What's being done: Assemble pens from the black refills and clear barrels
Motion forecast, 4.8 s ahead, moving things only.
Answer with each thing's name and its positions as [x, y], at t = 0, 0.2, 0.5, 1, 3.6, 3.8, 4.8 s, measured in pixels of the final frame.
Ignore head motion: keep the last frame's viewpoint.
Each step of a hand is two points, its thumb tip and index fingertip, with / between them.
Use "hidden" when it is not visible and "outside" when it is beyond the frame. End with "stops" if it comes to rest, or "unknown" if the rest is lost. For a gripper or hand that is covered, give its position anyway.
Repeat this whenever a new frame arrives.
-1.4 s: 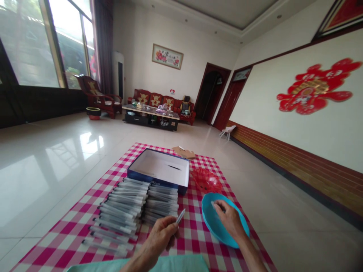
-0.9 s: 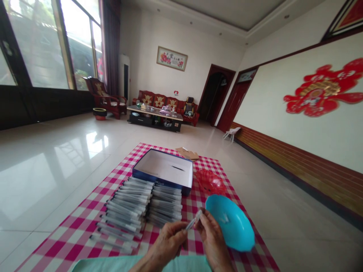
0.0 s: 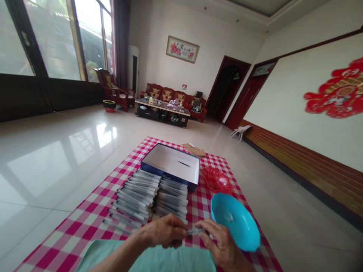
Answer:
clear pen cap: [199, 230] [196, 229] [193, 226] [191, 225] hidden hidden hidden
black pen refill: [184, 163] [184, 163] [184, 163] [184, 163] [184, 163] [184, 163] [185, 154]
left hand: [188, 234]/[184, 244] [187, 232]/[184, 242] [186, 228]/[178, 241] [179, 234]/[184, 234] [184, 180]/[186, 181] [182, 173]/[185, 177] [182, 172]/[184, 174]
right hand: [200, 234]/[193, 226] [198, 229]/[193, 229] [197, 222]/[193, 227] [194, 220]/[196, 237] unknown

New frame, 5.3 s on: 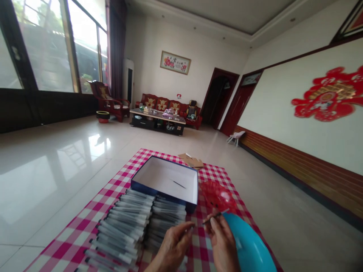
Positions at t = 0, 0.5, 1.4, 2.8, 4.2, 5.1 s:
clear pen barrel: [189, 230] [197, 247] [189, 250] [198, 265] [186, 249] [185, 245]
black pen refill: [215, 216] [220, 236] hidden hidden hidden hidden
clear pen cap: hidden hidden hidden [206, 260] [197, 255] [194, 257]
left hand: [193, 230]/[196, 228] [199, 253]/[205, 249] [195, 251]/[199, 241] [198, 268]/outside [190, 253]/[195, 254] unknown
right hand: [213, 217]/[213, 211] [217, 234]/[214, 229] [238, 250]/[234, 246] [212, 263]/[203, 255] [203, 254]/[198, 255] [213, 198]/[215, 196]

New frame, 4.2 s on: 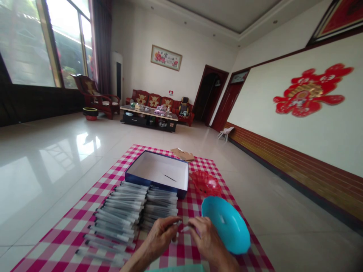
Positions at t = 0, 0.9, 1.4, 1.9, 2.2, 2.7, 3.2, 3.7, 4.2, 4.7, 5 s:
clear pen barrel: [176, 224] [175, 220] [175, 218] [181, 230] [182, 237] [183, 241] [184, 241] [183, 239] [184, 245] [172, 226] [167, 224]
small black pen end plug: hidden [202, 190] [190, 205] [187, 227] [188, 234] [188, 240] hidden hidden hidden hidden hidden
right hand: [191, 226]/[187, 228] [202, 185]/[204, 184] [193, 201]/[188, 200] [190, 229]/[187, 228] [190, 235]/[188, 233] [191, 242]/[188, 242] [191, 236]/[190, 252] [191, 239]/[190, 253] [190, 246]/[192, 266] [185, 243]/[176, 266] [175, 242]/[165, 259]

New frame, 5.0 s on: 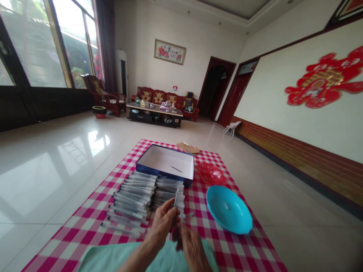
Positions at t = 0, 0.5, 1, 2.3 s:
clear pen barrel: [175, 206] [177, 212] [187, 220] [185, 227]
clear pen cap: [190, 215] [195, 212] [197, 215] [191, 226]
left hand: [178, 208]/[179, 199] [177, 216]/[180, 216] [180, 226]/[185, 233] [179, 233]/[189, 225]
right hand: [183, 219]/[175, 233] [196, 212]/[191, 210] [201, 214]/[196, 211] [196, 221]/[193, 218]

